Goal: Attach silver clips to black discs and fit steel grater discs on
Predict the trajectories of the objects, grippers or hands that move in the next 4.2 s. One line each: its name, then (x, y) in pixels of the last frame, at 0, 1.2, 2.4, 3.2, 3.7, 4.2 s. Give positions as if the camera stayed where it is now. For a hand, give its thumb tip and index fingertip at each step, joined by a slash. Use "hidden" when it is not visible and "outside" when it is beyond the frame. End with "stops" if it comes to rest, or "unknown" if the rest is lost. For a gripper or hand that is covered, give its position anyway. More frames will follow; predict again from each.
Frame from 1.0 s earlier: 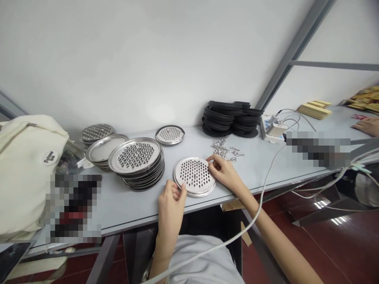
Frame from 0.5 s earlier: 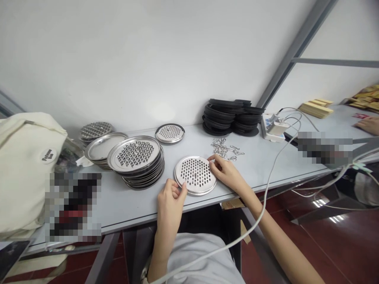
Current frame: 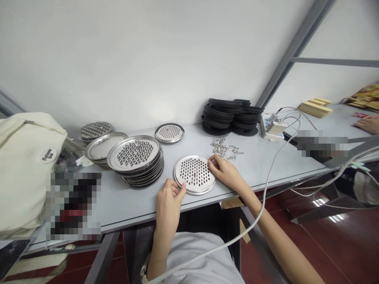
perforated steel grater disc: (195, 174) (195, 171) (199, 187) (200, 160) (198, 164) (196, 166)
black plastic disc: hidden hidden (190, 137) (171, 164) (184, 172) (183, 181)
left hand: (186, 183)/(178, 190) (178, 179)/(179, 186) (172, 189)/(178, 192) (186, 168)/(189, 175) (177, 179)/(170, 170) (174, 179)/(170, 169)
right hand: (209, 162)/(209, 164) (225, 128)/(225, 126) (204, 160)/(201, 164) (218, 161)/(210, 155) unknown

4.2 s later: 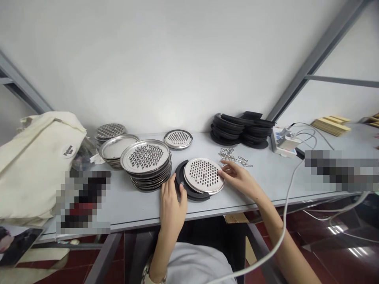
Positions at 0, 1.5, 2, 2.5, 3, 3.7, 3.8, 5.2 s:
perforated steel grater disc: (203, 174) (197, 178) (197, 178) (194, 179) hidden hidden hidden hidden
black plastic disc: (189, 188) (192, 192) (192, 193) (189, 192) (210, 173) (199, 181) stops
left hand: (181, 185)/(177, 174) (183, 185)/(178, 173) (183, 185)/(177, 173) (183, 189)/(176, 174) (187, 192)/(183, 174) (192, 193)/(195, 184) (193, 195)/(196, 185) (201, 201)/(196, 185)
right hand: (219, 173)/(218, 164) (210, 197)/(209, 169) (208, 204)/(207, 169) (204, 203)/(203, 171) (228, 172)/(230, 184) (222, 177)/(224, 181) (237, 168)/(237, 173) (233, 161)/(234, 164)

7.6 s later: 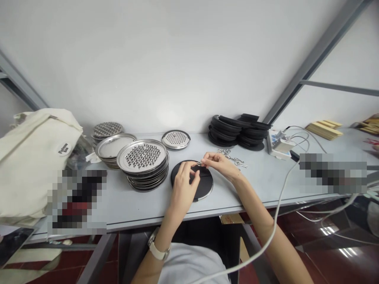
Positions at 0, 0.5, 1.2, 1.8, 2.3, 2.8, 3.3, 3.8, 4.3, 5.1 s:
black plastic disc: (193, 180) (193, 180) (192, 179) (189, 184) stops
small silver clip: (201, 163) (199, 168) (213, 169) (207, 165) (202, 167) (203, 169) (201, 168) (202, 169) stops
left hand: (197, 173)/(199, 168) (200, 171)/(197, 169) (204, 177)/(206, 174) (199, 174)/(200, 175) (202, 174)/(203, 166) (203, 169)/(204, 169) (197, 168)/(201, 170) (199, 168)/(202, 170) (201, 172)/(203, 168) (203, 175)/(207, 168)
right hand: (203, 161)/(205, 165) (203, 172)/(199, 170) (216, 167)/(214, 171) (210, 170)/(203, 165) (207, 170)/(201, 167) (208, 173)/(203, 170) (207, 173)/(201, 170) (207, 171)/(204, 170) (208, 172)/(205, 170) (208, 171)/(207, 175)

